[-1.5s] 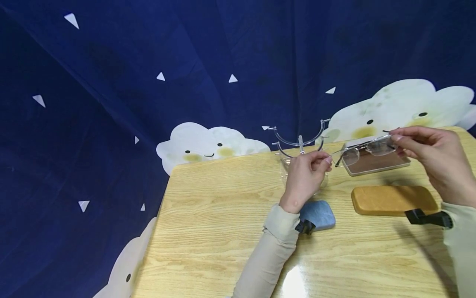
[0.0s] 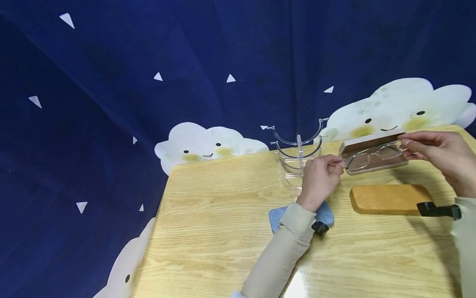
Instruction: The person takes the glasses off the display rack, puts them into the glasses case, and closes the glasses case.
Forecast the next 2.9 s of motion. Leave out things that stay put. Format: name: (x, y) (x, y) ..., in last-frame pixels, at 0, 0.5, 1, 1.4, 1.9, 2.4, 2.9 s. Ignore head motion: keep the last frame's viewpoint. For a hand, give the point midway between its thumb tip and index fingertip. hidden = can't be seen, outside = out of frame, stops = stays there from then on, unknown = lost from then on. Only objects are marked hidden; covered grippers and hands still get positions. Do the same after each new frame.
left hand: (345, 161) (351, 164) (353, 162) (354, 163) (352, 162) (358, 163) (356, 162)
right hand: (401, 140) (409, 141) (408, 144) (406, 146) (398, 150) (402, 149) (405, 145)

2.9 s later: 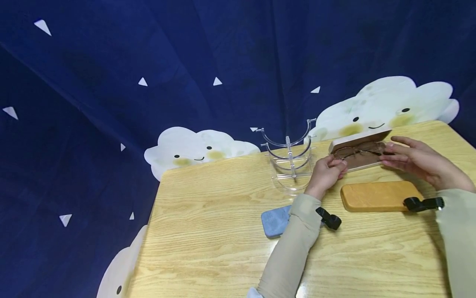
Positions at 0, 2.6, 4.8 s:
white glasses case with brown lining: (361, 151) (367, 157) (369, 161)
left hand: (345, 160) (338, 149) (345, 162)

